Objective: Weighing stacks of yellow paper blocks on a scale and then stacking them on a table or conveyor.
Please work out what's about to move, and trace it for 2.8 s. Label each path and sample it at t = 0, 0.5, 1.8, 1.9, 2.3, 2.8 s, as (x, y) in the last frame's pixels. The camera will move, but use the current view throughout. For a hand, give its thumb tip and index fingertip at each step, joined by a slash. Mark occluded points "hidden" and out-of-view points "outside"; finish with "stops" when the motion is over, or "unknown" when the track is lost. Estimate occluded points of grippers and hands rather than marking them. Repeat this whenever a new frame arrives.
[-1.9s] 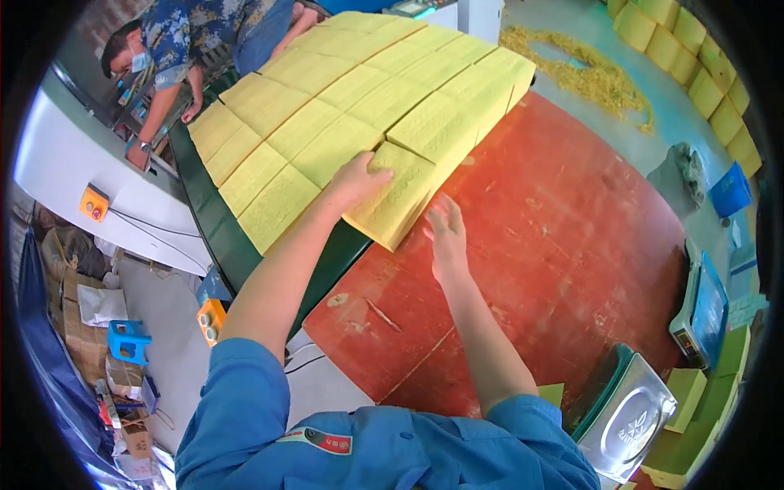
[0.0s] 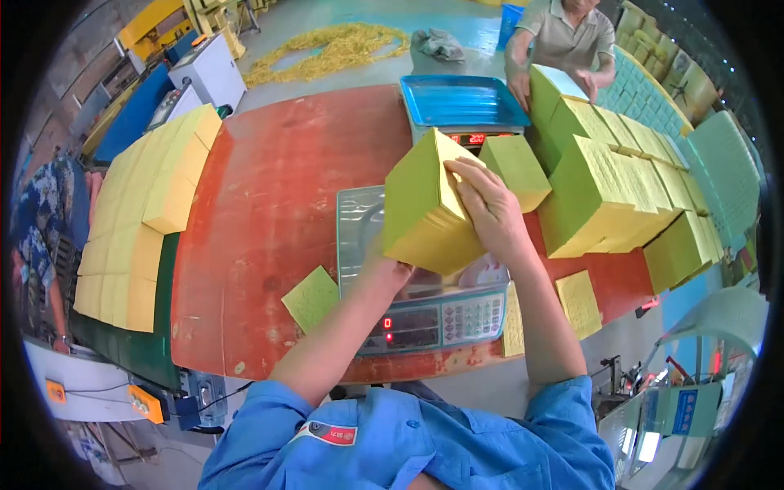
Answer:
yellow paper block: (435, 202) (430, 213) (389, 212) stops
yellow paper block: (168, 205) (168, 205) (184, 203) (189, 207) (194, 215) (240, 289)
left hand: (398, 216)/(410, 211) (407, 268)/(403, 228) (171, 189)/(172, 191) (177, 188)/(176, 190) (187, 193)/(195, 190) (227, 282)/(240, 259)
right hand: (463, 191)/(453, 169) (421, 202)/(416, 182) (176, 177)/(177, 169) (178, 176)/(178, 171) (191, 183)/(192, 180) (240, 279)/(249, 262)

